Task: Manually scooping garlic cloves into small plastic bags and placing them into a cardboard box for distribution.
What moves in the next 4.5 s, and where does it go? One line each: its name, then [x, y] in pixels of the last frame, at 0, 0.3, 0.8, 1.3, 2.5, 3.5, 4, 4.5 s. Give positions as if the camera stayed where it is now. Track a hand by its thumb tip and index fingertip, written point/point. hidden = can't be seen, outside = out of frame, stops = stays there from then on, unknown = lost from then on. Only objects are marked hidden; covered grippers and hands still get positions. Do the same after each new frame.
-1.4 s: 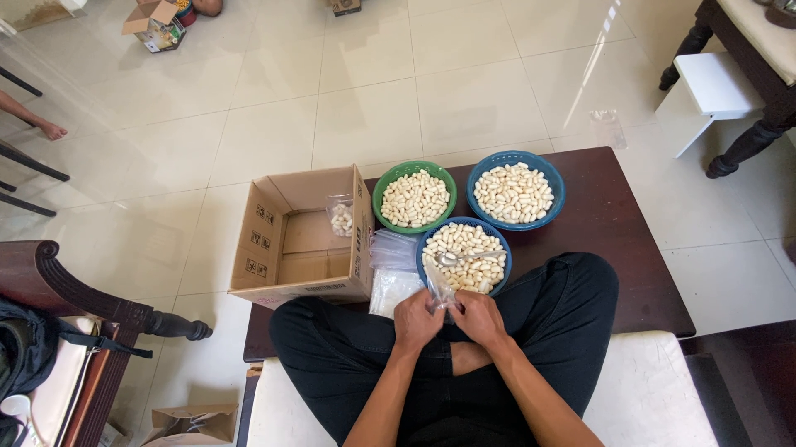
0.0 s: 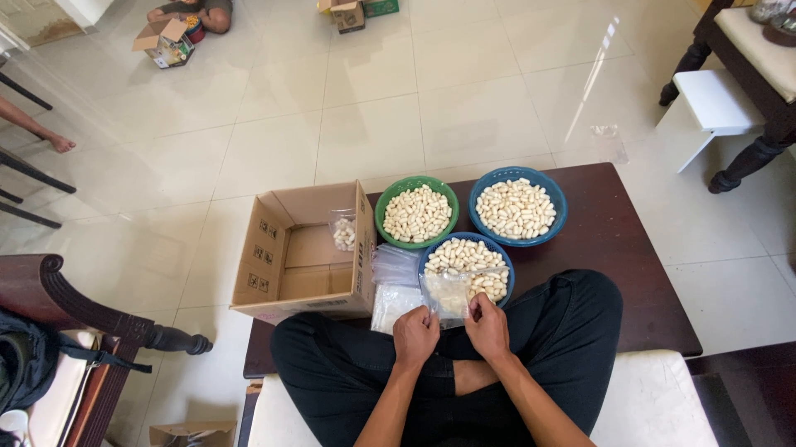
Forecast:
small clear plastic zip bag: [446, 296] [445, 292] [446, 291] [448, 292] [444, 293] [469, 327] [462, 317] [464, 311]
left hand: [431, 315]/[423, 329] [437, 316]/[428, 330] [432, 312]/[427, 330] [443, 319]/[433, 335] [433, 314]/[426, 334] [477, 361]/[455, 294] [464, 344]/[445, 289] [447, 312]/[447, 302]
right hand: [466, 310]/[474, 310] [461, 308]/[470, 312] [462, 309]/[470, 311] [463, 309]/[473, 307] [463, 308]/[468, 308] [464, 299]/[460, 291] [469, 292]/[473, 288] [477, 293]/[482, 287]

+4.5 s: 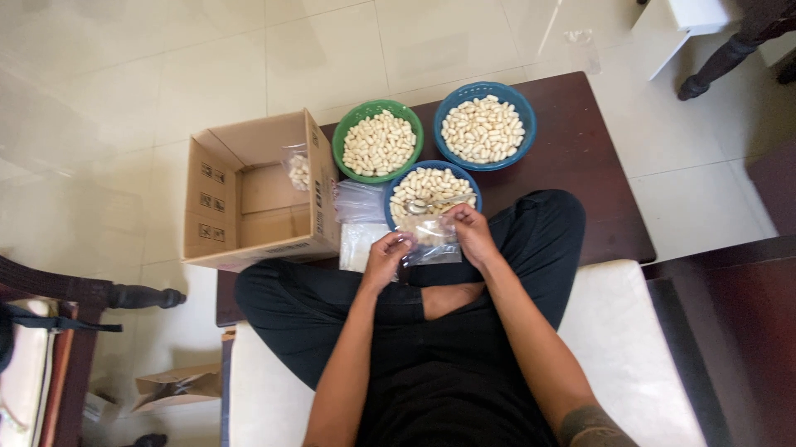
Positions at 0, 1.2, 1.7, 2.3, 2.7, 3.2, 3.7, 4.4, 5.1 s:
small clear plastic zip bag: [429, 240] [383, 229] [365, 229] [374, 228] [373, 223] [370, 224] [376, 221] [390, 214] [377, 212]
metal spoon: [438, 202] [438, 202] [430, 203] [429, 200] [439, 189] [447, 185] [455, 183] [418, 195] [436, 183]
left hand: [412, 243]/[411, 232] [361, 229]/[367, 227] [352, 221]/[358, 216] [353, 227]/[366, 223] [355, 223]/[367, 221] [353, 227]/[361, 224] [357, 223]/[363, 224] [366, 222]/[371, 223] [381, 229]/[369, 213]
right hand: [440, 221]/[446, 214] [466, 197]/[480, 175] [467, 204]/[474, 195] [458, 199]/[463, 194] [460, 172]/[459, 172] [467, 173]/[465, 177] [490, 171]/[489, 172] [449, 176]/[448, 181] [478, 167]/[475, 173]

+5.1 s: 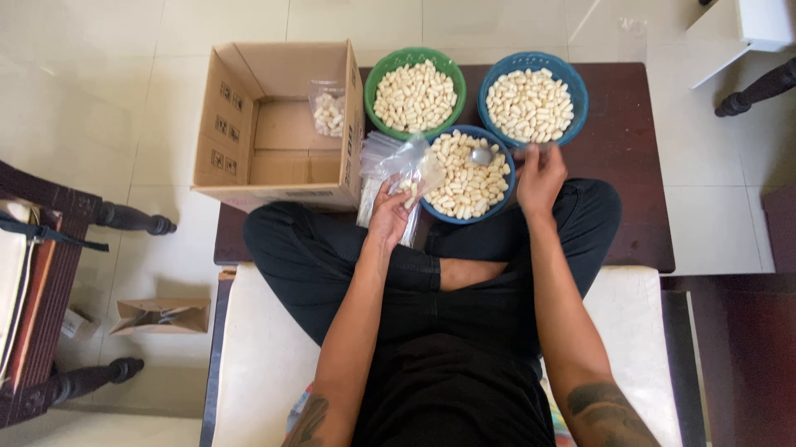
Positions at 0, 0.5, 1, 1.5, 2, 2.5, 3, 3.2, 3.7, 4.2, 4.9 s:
small clear plastic zip bag: [410, 174] [409, 174] [418, 181] [423, 182] [426, 187] [411, 183] [416, 179] [418, 178] stops
metal spoon: [498, 154] [479, 176] [497, 164] [486, 161] [453, 151] [491, 180] [489, 176] [493, 170] [493, 154] [480, 165] [469, 166]
left hand: [411, 192]/[401, 174] [408, 190]/[397, 174] [388, 174]/[403, 174] [388, 177]/[407, 172] [404, 179]/[418, 177] [390, 181]/[402, 179] [389, 178]/[399, 176] [391, 179]/[400, 176] [396, 177]/[411, 180] [393, 176]/[408, 178] [393, 179]/[407, 173]
right hand: [533, 146]/[529, 152] [493, 164]/[490, 169] [519, 154]/[515, 159] [511, 149]/[506, 151] [476, 139]/[474, 142] [511, 166]/[510, 170] [506, 165]/[502, 167] [516, 161]/[512, 164] [520, 139]/[515, 141] [505, 153]/[500, 155] [484, 152]/[478, 157]

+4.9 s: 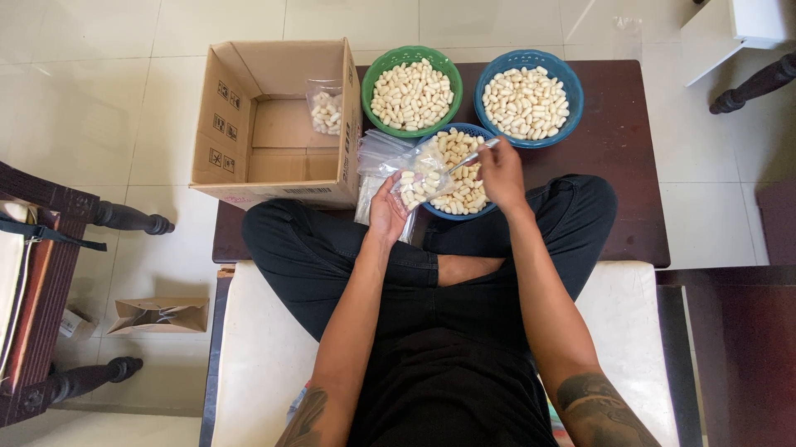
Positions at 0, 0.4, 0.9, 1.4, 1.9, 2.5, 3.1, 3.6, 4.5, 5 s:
small clear plastic zip bag: [420, 176] [425, 185] [391, 180] [405, 180] [411, 180] [409, 178] [408, 178] [418, 180] [397, 184] [401, 185]
metal spoon: [465, 160] [442, 149] [501, 161] [484, 169] [492, 150] [472, 158] [479, 152] [459, 154] [499, 172] [506, 170]
left hand: [390, 175]/[404, 170] [413, 182]/[417, 176] [377, 172]/[394, 176] [384, 173]/[399, 172] [384, 173]/[402, 172] [377, 175]/[394, 170] [376, 176]/[394, 169] [389, 175]/[405, 168] [372, 179]/[389, 175] [372, 178]/[391, 174]
right hand: [480, 147]/[475, 151] [458, 133]/[457, 138] [519, 145]/[521, 154] [505, 156]/[501, 159] [521, 137]/[517, 141] [499, 138]/[495, 144] [507, 135]/[501, 141] [479, 135]/[475, 144] [517, 152]/[514, 157] [520, 159]/[517, 167]

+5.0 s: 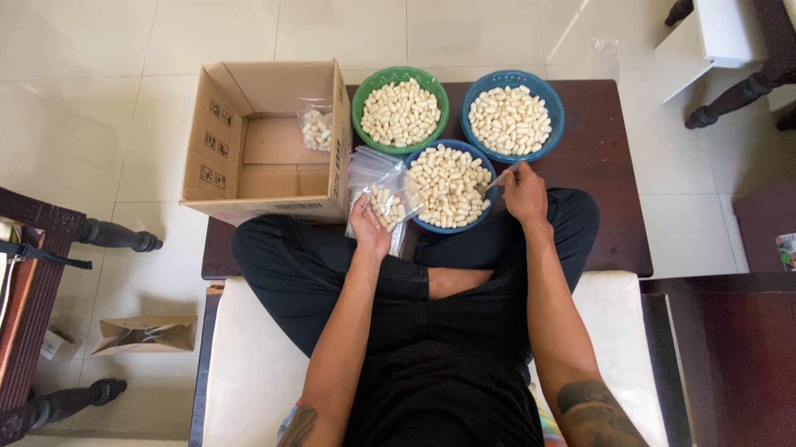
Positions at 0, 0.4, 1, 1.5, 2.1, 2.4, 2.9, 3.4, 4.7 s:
small clear plastic zip bag: [392, 199] [393, 198] [398, 199] [402, 199] [402, 200] [400, 202] [405, 201] [410, 202] [403, 200]
left hand: [364, 193]/[383, 188] [362, 191]/[382, 187] [369, 188]/[389, 184] [372, 189]/[392, 185] [373, 191]/[393, 187] [372, 192]/[391, 187] [375, 194]/[394, 188] [382, 190]/[401, 186] [396, 196]/[390, 196]
right hand: [507, 173]/[504, 180] [533, 163]/[527, 159] [531, 177]/[543, 153] [532, 182]/[532, 156] [525, 185]/[523, 158] [525, 183]/[523, 160] [518, 196]/[524, 180] [580, 157]/[580, 151] [505, 163]/[504, 171]

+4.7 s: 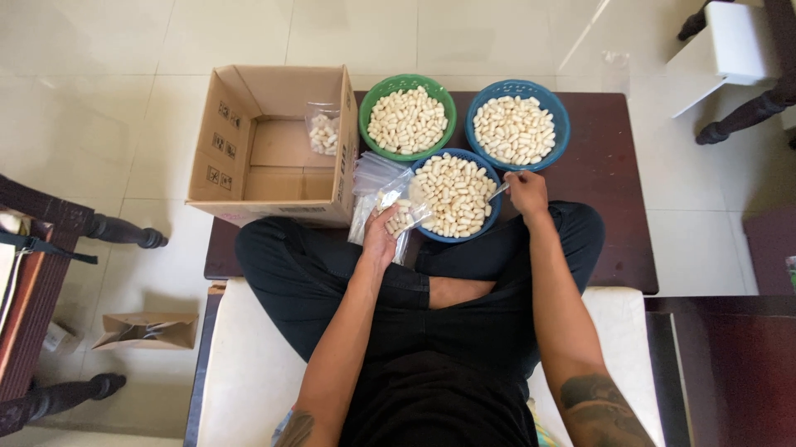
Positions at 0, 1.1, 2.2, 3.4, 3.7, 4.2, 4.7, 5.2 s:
small clear plastic zip bag: [404, 206] [416, 195] [409, 193] [414, 196] [415, 194] [402, 190] [404, 193] [416, 195]
metal spoon: [499, 190] [500, 169] [487, 166] [485, 174] [470, 182] [483, 187] [474, 195] [490, 178]
left hand: [398, 202]/[392, 202] [381, 188]/[401, 180] [382, 187]/[398, 187] [386, 186]/[400, 186] [387, 187]/[400, 183] [376, 190]/[393, 183] [377, 189]/[397, 183] [383, 189]/[400, 183]
right hand: [508, 172]/[507, 180] [532, 152]/[517, 158] [515, 148]/[503, 156] [519, 156]/[504, 163] [497, 162]/[484, 171] [502, 163]/[492, 176] [492, 176]/[482, 185] [522, 164]/[507, 169]

